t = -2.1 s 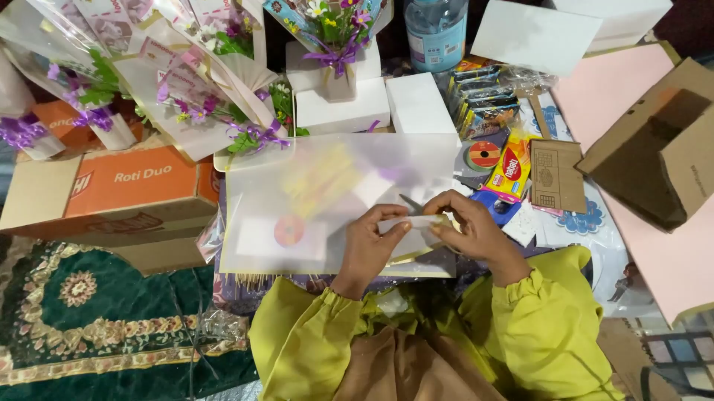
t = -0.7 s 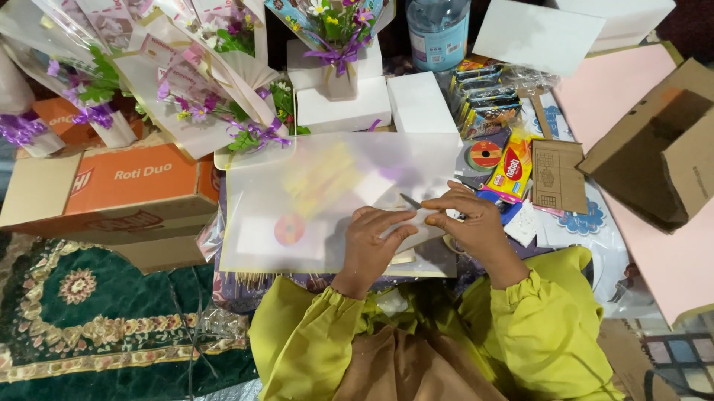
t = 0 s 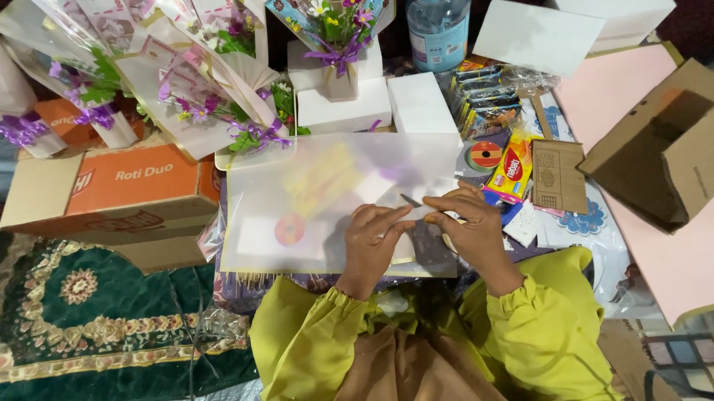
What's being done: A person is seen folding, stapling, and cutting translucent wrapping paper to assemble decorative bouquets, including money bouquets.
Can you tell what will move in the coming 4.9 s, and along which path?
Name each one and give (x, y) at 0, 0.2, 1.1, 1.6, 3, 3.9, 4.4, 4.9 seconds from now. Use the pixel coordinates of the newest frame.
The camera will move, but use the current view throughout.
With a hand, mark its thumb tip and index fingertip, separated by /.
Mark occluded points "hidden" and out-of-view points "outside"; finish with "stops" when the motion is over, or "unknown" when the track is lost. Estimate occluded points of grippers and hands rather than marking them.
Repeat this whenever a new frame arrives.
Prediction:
small translucent wrapping paper with gold edge: (417, 215) (416, 217) (419, 232) (429, 239) (427, 236) (417, 241) (413, 252) (413, 248)
left hand: (411, 220)/(409, 207) (410, 218)/(410, 211) (407, 217)/(411, 211) (412, 224)/(418, 222) (407, 229)/(408, 228) (399, 229)/(399, 219) (401, 236)/(400, 229) (401, 232)/(399, 227)
right hand: (424, 216)/(426, 200) (424, 212)/(426, 200) (434, 204)/(435, 205) (440, 204)/(437, 206) (448, 197)/(453, 185) (452, 196)/(435, 186) (428, 223)/(425, 211) (427, 222)/(429, 211)

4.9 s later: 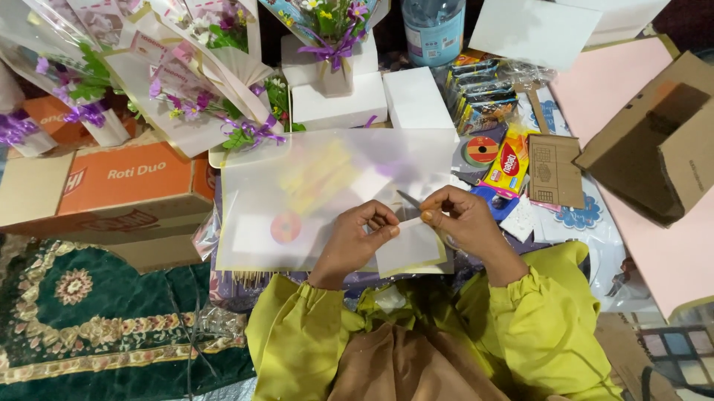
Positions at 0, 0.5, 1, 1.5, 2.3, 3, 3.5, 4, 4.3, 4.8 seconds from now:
small translucent wrapping paper with gold edge: (409, 245) (406, 238) (405, 235) (406, 235) (411, 231) (418, 218) (431, 229) (418, 236) (420, 240) (420, 243)
left hand: (397, 229)/(396, 224) (392, 222)/(401, 218) (387, 218)/(394, 215) (394, 222)/(401, 218) (399, 220)/(401, 211) (404, 216)/(403, 219) (421, 231)/(418, 231) (409, 226)/(404, 226) (411, 229)/(408, 227) (405, 229)/(403, 227)
right hand: (424, 218)/(425, 208) (432, 211)/(421, 214) (425, 219)/(423, 210) (421, 218)/(414, 202) (421, 222)/(424, 184) (417, 207)/(425, 177) (429, 210)/(435, 189) (426, 222)/(419, 214) (430, 215)/(421, 205) (424, 228)/(419, 215)

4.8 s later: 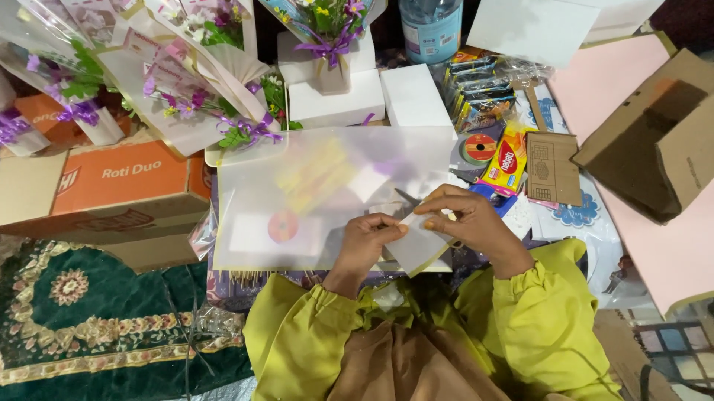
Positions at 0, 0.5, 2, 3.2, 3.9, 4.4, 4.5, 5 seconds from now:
small translucent wrapping paper with gold edge: (418, 242) (418, 236) (418, 228) (417, 231) (421, 224) (425, 231) (426, 230) (417, 236)
left hand: (403, 228)/(401, 226) (412, 228)/(406, 221) (411, 221)/(408, 211) (403, 222)/(409, 213) (405, 223)/(405, 223) (412, 226)/(413, 225) stops
right hand: (422, 226)/(417, 214) (425, 224)/(425, 205) (428, 209)/(428, 205) (429, 218)/(429, 211) (433, 221)/(431, 174) (429, 211)/(438, 185) (445, 191)/(451, 181) (424, 225)/(434, 225)

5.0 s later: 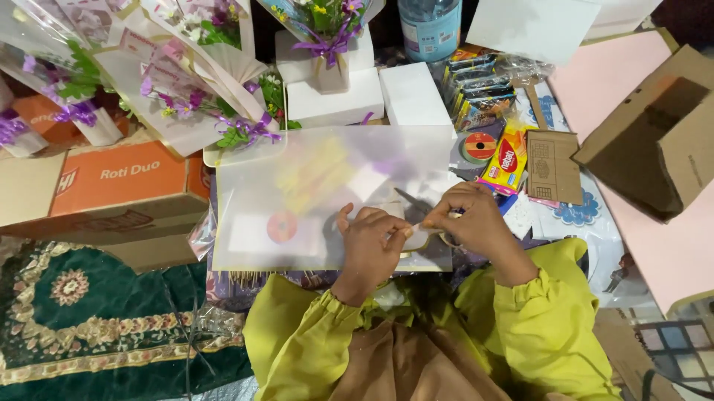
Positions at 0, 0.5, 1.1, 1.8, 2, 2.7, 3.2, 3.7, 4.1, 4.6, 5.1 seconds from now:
small translucent wrapping paper with gold edge: (417, 235) (417, 227) (416, 225) (413, 239) (414, 237) (416, 236) (416, 238) (412, 234) (409, 231) (412, 214) (410, 217)
left hand: (405, 228)/(410, 229) (398, 226)/(401, 225) (407, 222)/(408, 216) (409, 229)/(411, 225) (411, 228)/(413, 221) (408, 231)/(411, 216) (404, 229)/(404, 231) (397, 223)/(401, 216) (400, 223)/(405, 216) (401, 218)/(402, 205) (401, 214)/(396, 217)
right hand: (424, 224)/(434, 224) (418, 240)/(423, 173) (421, 222)/(432, 220) (421, 229)/(434, 229) (422, 226)/(435, 228) (424, 226)/(434, 228) (424, 217)/(425, 209) (432, 214)/(423, 217) (425, 228)/(424, 212) (424, 214)/(423, 202) (419, 211)/(424, 213)

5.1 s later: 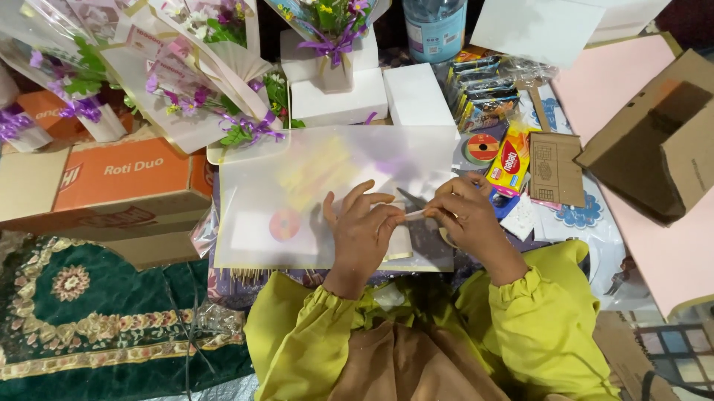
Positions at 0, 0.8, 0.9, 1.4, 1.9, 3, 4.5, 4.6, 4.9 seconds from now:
small translucent wrapping paper with gold edge: (414, 216) (417, 221) (418, 222) (419, 229) (413, 225) (413, 223) (409, 212) (409, 214) (403, 229)
left hand: (405, 213)/(400, 216) (394, 225)/(403, 219) (397, 226)/(406, 219) (401, 227)/(411, 224) (406, 220)/(412, 212) (396, 218)/(399, 209) (398, 212)/(393, 213) (400, 214)/(395, 214) (391, 222)/(403, 220)
right hand: (423, 210)/(427, 213) (436, 214)/(429, 209) (438, 214)/(431, 208) (450, 211)/(439, 211) (426, 217)/(424, 213) (437, 210)/(432, 209) (418, 209)/(420, 206) (416, 211)/(421, 208) (416, 217)/(422, 219)

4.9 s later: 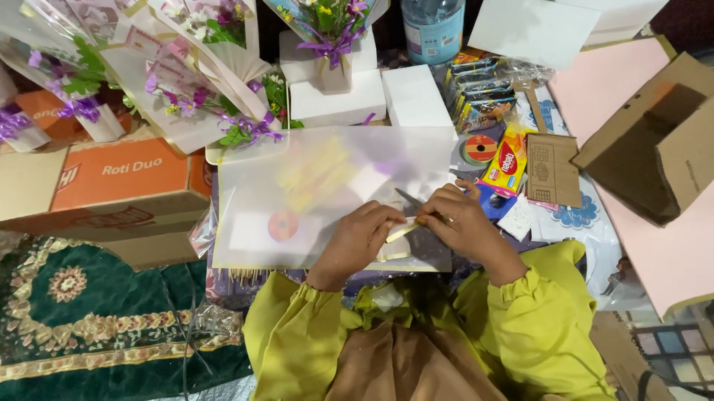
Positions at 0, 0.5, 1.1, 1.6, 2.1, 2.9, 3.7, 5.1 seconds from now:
small translucent wrapping paper with gold edge: (403, 229) (411, 229) (411, 218) (407, 211) (393, 198) (395, 192) (393, 185) (383, 195)
left hand: (391, 222)/(403, 221) (402, 242)/(406, 231) (398, 214)/(397, 216) (395, 212)/(388, 197) (403, 219)/(408, 213) (394, 212)/(396, 207) (392, 214)/(394, 203) (391, 207)/(390, 215)
right hand: (415, 217)/(422, 220) (426, 219)/(430, 224) (425, 222)/(428, 224) (416, 209)/(420, 212) (413, 204)/(413, 206) (398, 211)/(397, 211) (404, 208)/(400, 203) (402, 222)/(398, 214)

